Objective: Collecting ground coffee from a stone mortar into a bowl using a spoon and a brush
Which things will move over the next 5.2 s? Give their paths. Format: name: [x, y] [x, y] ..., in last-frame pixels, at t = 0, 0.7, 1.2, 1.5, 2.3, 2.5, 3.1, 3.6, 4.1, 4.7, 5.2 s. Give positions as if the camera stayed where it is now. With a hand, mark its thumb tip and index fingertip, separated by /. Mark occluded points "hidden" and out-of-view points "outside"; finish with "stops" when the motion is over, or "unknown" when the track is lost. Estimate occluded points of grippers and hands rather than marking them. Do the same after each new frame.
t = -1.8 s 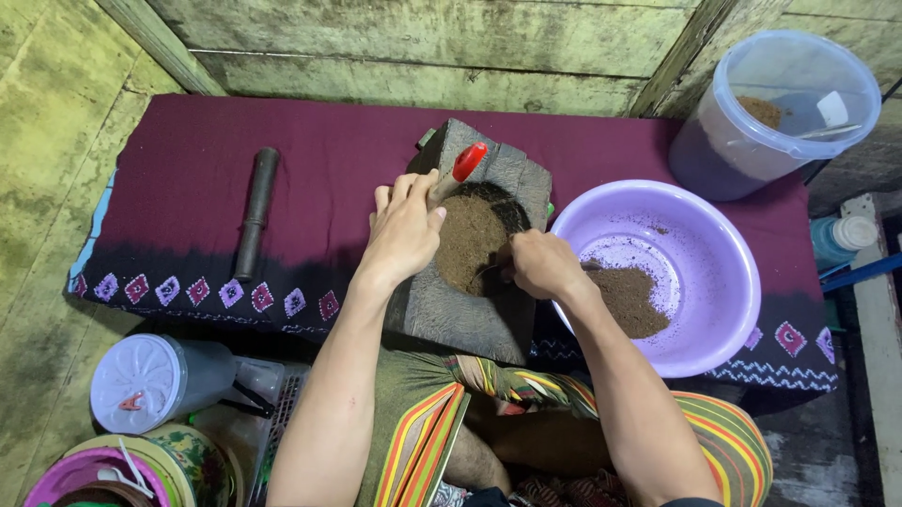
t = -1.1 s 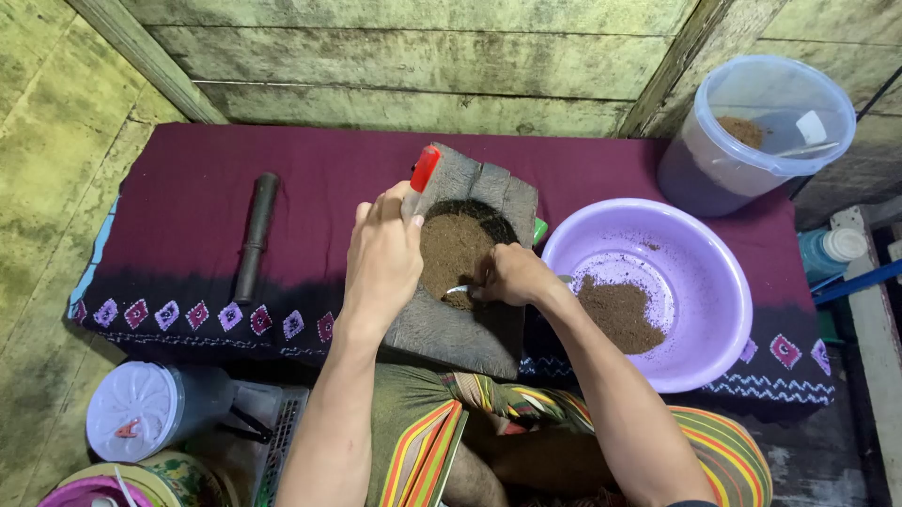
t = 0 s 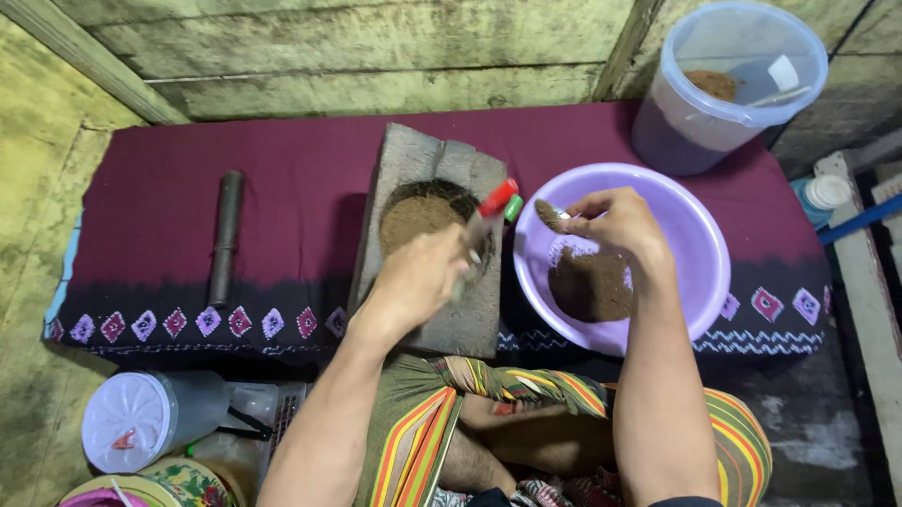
wooden brush with red-tipped handle: [479, 230] [477, 184] [385, 191] [358, 177] [386, 178] [388, 176] [405, 183] [416, 182] stops
metal spoon: [567, 218] [626, 225] [490, 214] [486, 223] [493, 229] [511, 235] [507, 246] [512, 254] [504, 256] [507, 244] [510, 246]
left hand: [465, 266]/[464, 243] [479, 223]/[475, 199] [384, 196]/[387, 181] [362, 191]/[366, 182] [384, 196]/[386, 184] [383, 196]/[391, 186] [395, 197]/[405, 189] [404, 199]/[412, 186] stops
right hand: [568, 229]/[572, 215] [633, 232]/[629, 219] [486, 228]/[487, 214] [490, 233]/[493, 224] [488, 231]/[484, 224] [496, 246]/[499, 238] [499, 255]/[497, 248] [508, 268]/[500, 257] [499, 267]/[493, 258] [494, 249]/[491, 236] [498, 254]/[497, 244]

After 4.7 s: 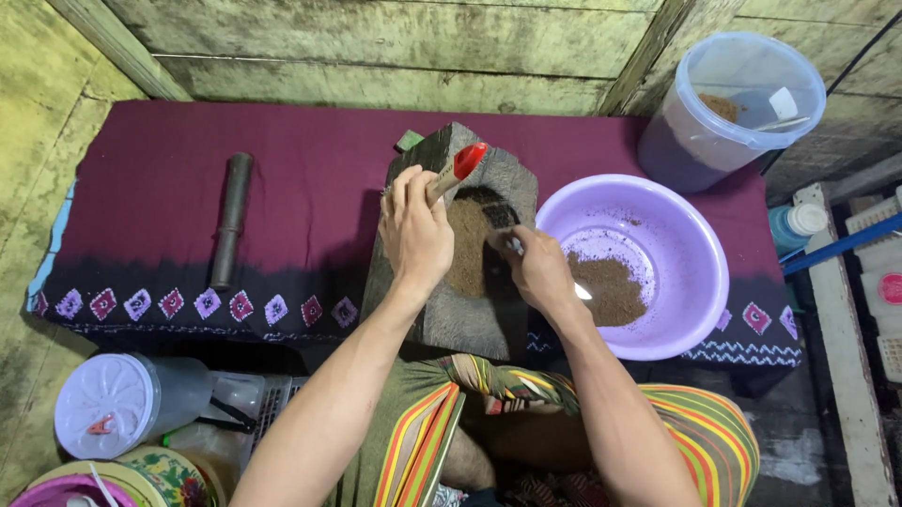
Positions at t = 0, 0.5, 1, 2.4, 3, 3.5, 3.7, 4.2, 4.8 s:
metal spoon: [519, 249] [520, 251] [521, 253] [513, 236] [502, 253] [500, 235] [487, 225] [483, 215] [475, 230]
right hand: [505, 253]/[503, 240] [509, 259]/[507, 248] [509, 262]/[507, 253] [506, 244]/[503, 229] [492, 266]/[486, 249] [489, 242]/[488, 232] [483, 228]/[481, 210] [482, 221]/[480, 206] [475, 235]/[473, 220]

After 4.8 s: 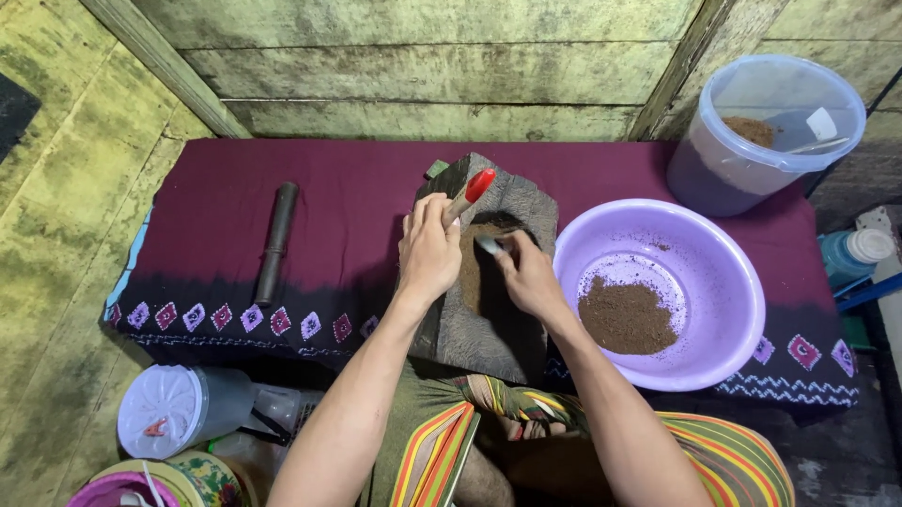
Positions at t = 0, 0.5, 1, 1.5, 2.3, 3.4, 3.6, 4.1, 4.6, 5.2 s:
metal spoon: [498, 252] [497, 264] [489, 268] [494, 263] [508, 279] [511, 279] [497, 244] [508, 251] [505, 271] [503, 271]
right hand: [496, 257]/[496, 243] [492, 268]/[493, 252] [487, 274]/[491, 259] [491, 271]/[496, 255] [508, 284]/[515, 275] [510, 280]/[515, 269] [494, 249]/[498, 233] [504, 261]/[506, 243] [506, 275]/[505, 266] [502, 275]/[503, 267]

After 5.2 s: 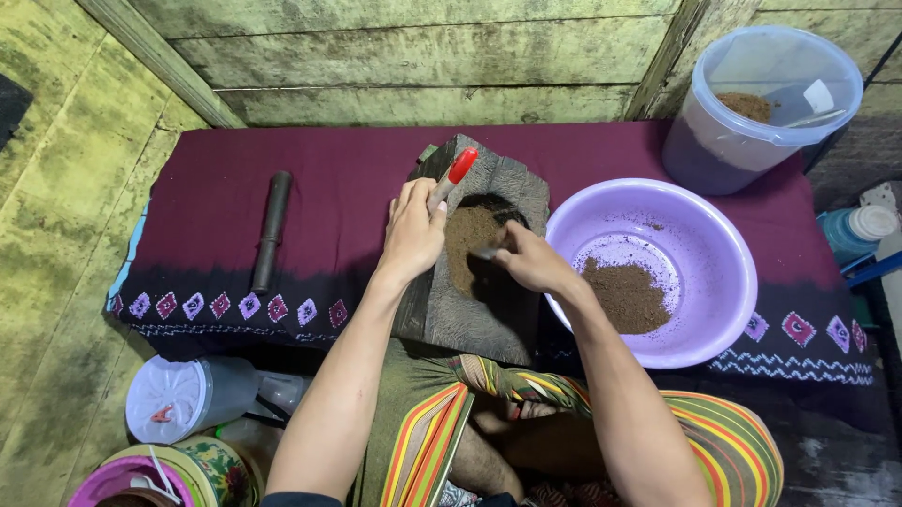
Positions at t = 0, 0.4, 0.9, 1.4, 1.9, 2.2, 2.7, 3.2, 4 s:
metal spoon: [495, 253] [493, 273] [493, 280] [481, 229] [486, 226] [481, 226] [486, 226] [477, 227] [477, 226]
right hand: [494, 258]/[495, 249] [498, 283]/[495, 278] [502, 297]/[493, 282] [478, 229]/[483, 220] [480, 229]/[487, 220] [474, 227]/[484, 220] [473, 224]/[483, 216] [475, 234]/[478, 219] [478, 234]/[480, 216]

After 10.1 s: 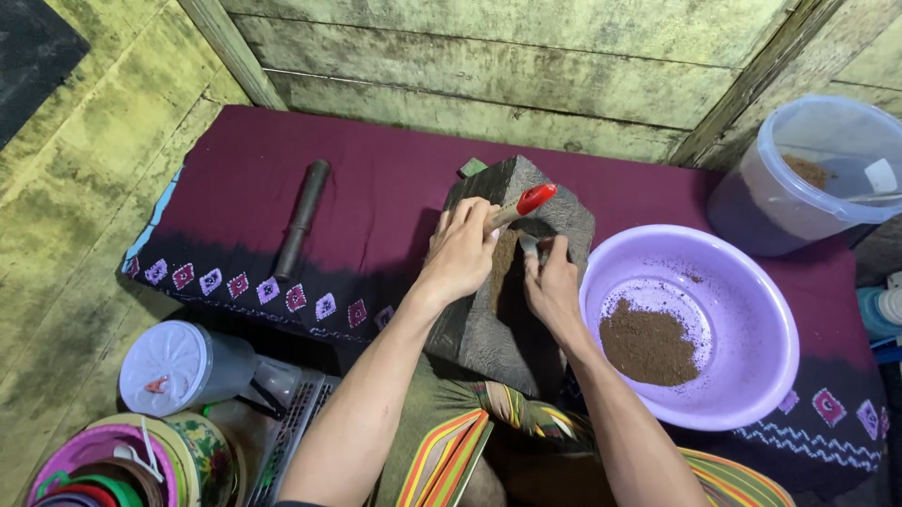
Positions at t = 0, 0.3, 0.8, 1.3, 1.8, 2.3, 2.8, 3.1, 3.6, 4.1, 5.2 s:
wooden brush with red-tipped handle: [506, 215] [507, 216] [500, 216] [500, 216] [490, 214] [482, 211] [483, 212] [481, 212] stops
metal spoon: [530, 251] [538, 248] [539, 243] [532, 243] [522, 246] [516, 289] [507, 274] [517, 281] [502, 268] [512, 245] [500, 287]
gray block-shaped stone mortar: [510, 273] [510, 273] [513, 271] [515, 269] [515, 267] [531, 268] [530, 266] [529, 267] [525, 266] [522, 265] [511, 271]
left hand: [491, 234]/[496, 221] [492, 234]/[496, 221] [492, 235]/[496, 221] [493, 235]/[496, 221] [490, 231]/[497, 205] [493, 225]/[495, 216] [490, 227]/[493, 217] [485, 228]/[490, 218] [482, 227]/[487, 217] [480, 229]/[486, 215] [472, 234]/[475, 218]
right hand: [526, 258]/[540, 247] [536, 254]/[547, 248] [543, 247]/[539, 248] [534, 250]/[530, 247] [524, 253]/[529, 253] [520, 286]/[503, 283] [511, 270]/[495, 266] [523, 275]/[507, 280] [508, 265]/[492, 267] [519, 250]/[518, 241] [512, 278]/[509, 287]

